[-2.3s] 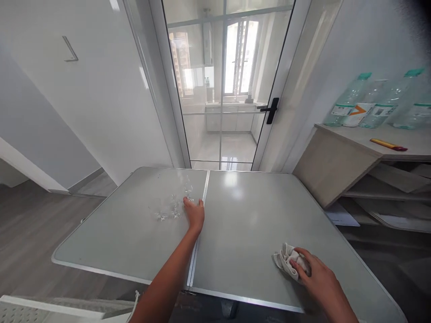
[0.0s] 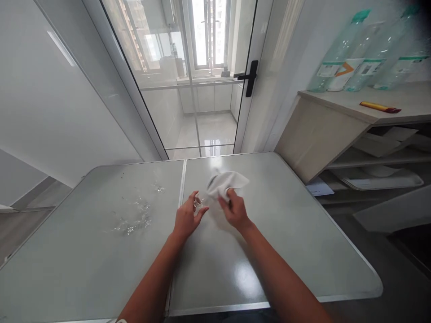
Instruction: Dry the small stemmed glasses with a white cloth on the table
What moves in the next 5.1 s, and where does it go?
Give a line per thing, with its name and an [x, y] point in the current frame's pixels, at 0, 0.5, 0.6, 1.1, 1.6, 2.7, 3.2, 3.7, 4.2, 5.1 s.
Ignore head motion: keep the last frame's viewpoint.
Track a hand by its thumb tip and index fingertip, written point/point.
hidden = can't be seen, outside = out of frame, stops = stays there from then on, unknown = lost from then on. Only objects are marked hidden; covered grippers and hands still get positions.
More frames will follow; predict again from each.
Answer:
white cloth: [226, 184] [209, 193] [212, 196] [219, 200] [214, 195] [215, 200] [222, 196] [220, 196] [220, 193] [225, 187]
small clear stemmed glass: [200, 201] [202, 205] [205, 206] [213, 209] [210, 202] [212, 205] [215, 209] [215, 202] [215, 210] [216, 209]
left hand: [205, 207]/[198, 193] [207, 213]/[200, 200] [207, 214]/[202, 201] [213, 215]/[213, 204] [211, 214]/[208, 200] [214, 214]/[209, 199] [215, 213]/[215, 203] [215, 215]/[210, 200] [211, 209]/[221, 209] [212, 210]/[215, 202]
right hand: [220, 198]/[225, 201] [210, 209]/[208, 194] [212, 210]/[210, 191] [217, 210]/[211, 199] [218, 196]/[210, 194] [222, 192]/[213, 193] [222, 204]/[216, 199] [227, 190]/[217, 189] [231, 195]/[222, 198] [230, 191]/[226, 191]

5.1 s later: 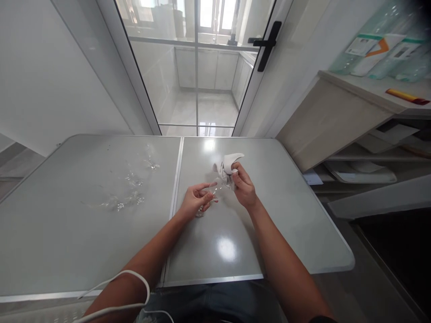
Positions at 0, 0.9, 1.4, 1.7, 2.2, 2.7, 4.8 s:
white cloth: [229, 167] [226, 175] [224, 180] [226, 179] [231, 181] [226, 183] [223, 185]
left hand: [212, 190]/[215, 182] [214, 194]/[206, 176] [215, 197]/[212, 180] [215, 197]/[213, 180] [218, 197]/[217, 184] [217, 200]/[215, 184] [210, 189]/[209, 184]

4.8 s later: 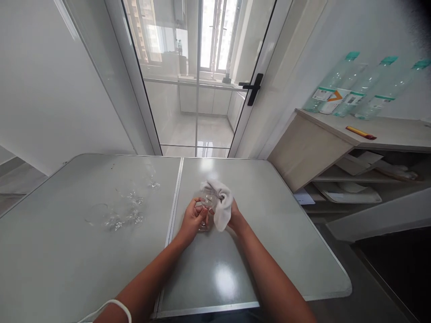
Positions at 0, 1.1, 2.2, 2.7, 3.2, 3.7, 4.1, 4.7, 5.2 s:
white cloth: [221, 204] hidden [219, 200] [225, 197] [224, 199] [221, 199] [218, 200] [207, 213] [211, 203]
small clear stemmed glass: [207, 206] [212, 204] [213, 202] [214, 201] [213, 202] [207, 202] [213, 203] [199, 207] [197, 198]
left hand: [208, 207]/[207, 203] [212, 214]/[201, 219] [211, 216]/[202, 216] [214, 215]/[213, 219] [208, 211]/[205, 222] [201, 208]/[203, 223] [201, 204]/[199, 199] [202, 204]/[199, 194] [199, 202]/[193, 190]

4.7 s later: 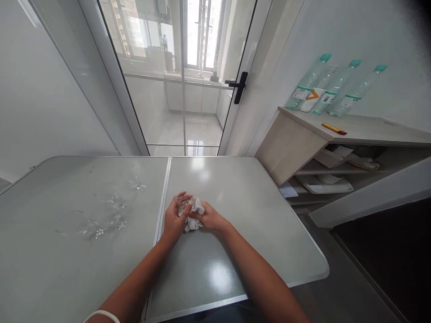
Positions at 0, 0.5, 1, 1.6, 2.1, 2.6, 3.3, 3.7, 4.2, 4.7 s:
white cloth: [195, 214] [199, 202] [197, 207] [190, 206] [199, 213] [198, 217] [198, 210] [199, 199] [207, 200] [198, 214]
small clear stemmed glass: [187, 207] [185, 198] [184, 199] [179, 199] [185, 199] [185, 202] [183, 200] [186, 197] [187, 197] [180, 193]
left hand: [189, 204]/[187, 194] [187, 203]/[180, 191] [190, 204]/[182, 192] [186, 202]/[177, 192] [184, 200]/[186, 190] [178, 208]/[189, 192] [184, 202]/[184, 190] [187, 204]/[185, 189] [181, 200]/[186, 190] [174, 193]/[178, 188]
right hand: [187, 215]/[191, 215] [192, 206]/[191, 195] [195, 210]/[192, 211] [192, 214]/[186, 194] [193, 208]/[196, 209] [194, 211]/[193, 211] [195, 209]/[200, 214] [196, 200]/[194, 202] [198, 199]/[208, 213] [198, 209]/[191, 210]

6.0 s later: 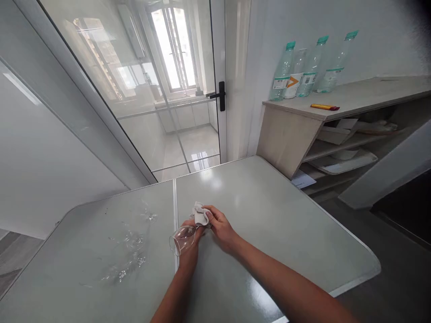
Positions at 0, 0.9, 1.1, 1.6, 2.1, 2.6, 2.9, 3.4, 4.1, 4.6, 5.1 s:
white cloth: [201, 215] [206, 218] [209, 218] [208, 218] [209, 219] [208, 219] [208, 220] [207, 220] [211, 220] [209, 226] [211, 228]
small clear stemmed glass: [185, 238] [195, 245] [206, 247] [207, 242] [205, 247] [204, 246] [197, 244] [197, 245] [188, 235] [199, 237] [206, 234]
left hand: [204, 225]/[201, 225] [204, 231]/[204, 229] [207, 232]/[209, 231] [206, 231]/[207, 230] [207, 233]/[208, 233] [206, 232]/[207, 232] [205, 230]/[204, 231] [206, 231]/[204, 232] [205, 226]/[202, 226] [208, 229]/[207, 232] [208, 229]/[208, 230]
right hand: [206, 213]/[200, 211] [203, 222]/[201, 215] [204, 222]/[206, 215] [206, 227]/[205, 218] [206, 226]/[205, 219] [205, 226]/[206, 218] [207, 227]/[204, 217] [205, 226]/[203, 216] [208, 218]/[210, 217] [204, 225]/[208, 226] [206, 229]/[209, 227]

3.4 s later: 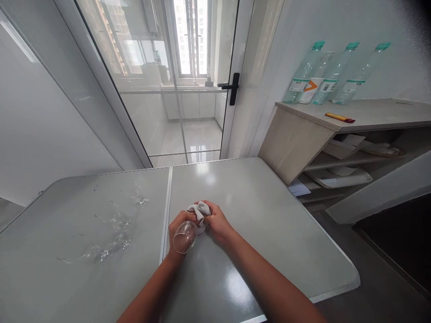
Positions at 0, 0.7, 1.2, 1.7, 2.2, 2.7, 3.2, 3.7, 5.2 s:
white cloth: [199, 213] [204, 213] [201, 219] [203, 221] [203, 219] [207, 205] [208, 203] [209, 204] [230, 219]
small clear stemmed glass: [186, 235] [178, 224] [189, 228] [196, 226] [205, 226] [205, 214] [207, 216] [204, 214] [190, 208]
left hand: [197, 223]/[195, 224] [196, 218]/[193, 218] [199, 221]/[198, 225] [199, 221]/[199, 222] [201, 221]/[202, 222] [205, 224]/[206, 227] [205, 227]/[208, 232] [203, 221]/[204, 229] [195, 212]/[193, 204]
right hand: [197, 218]/[196, 207] [201, 210]/[203, 210] [196, 217]/[200, 219] [197, 221]/[201, 219] [197, 219]/[202, 221] [217, 195]/[202, 201] [216, 199]/[204, 200] [209, 206]/[206, 206] [209, 231]/[194, 218]

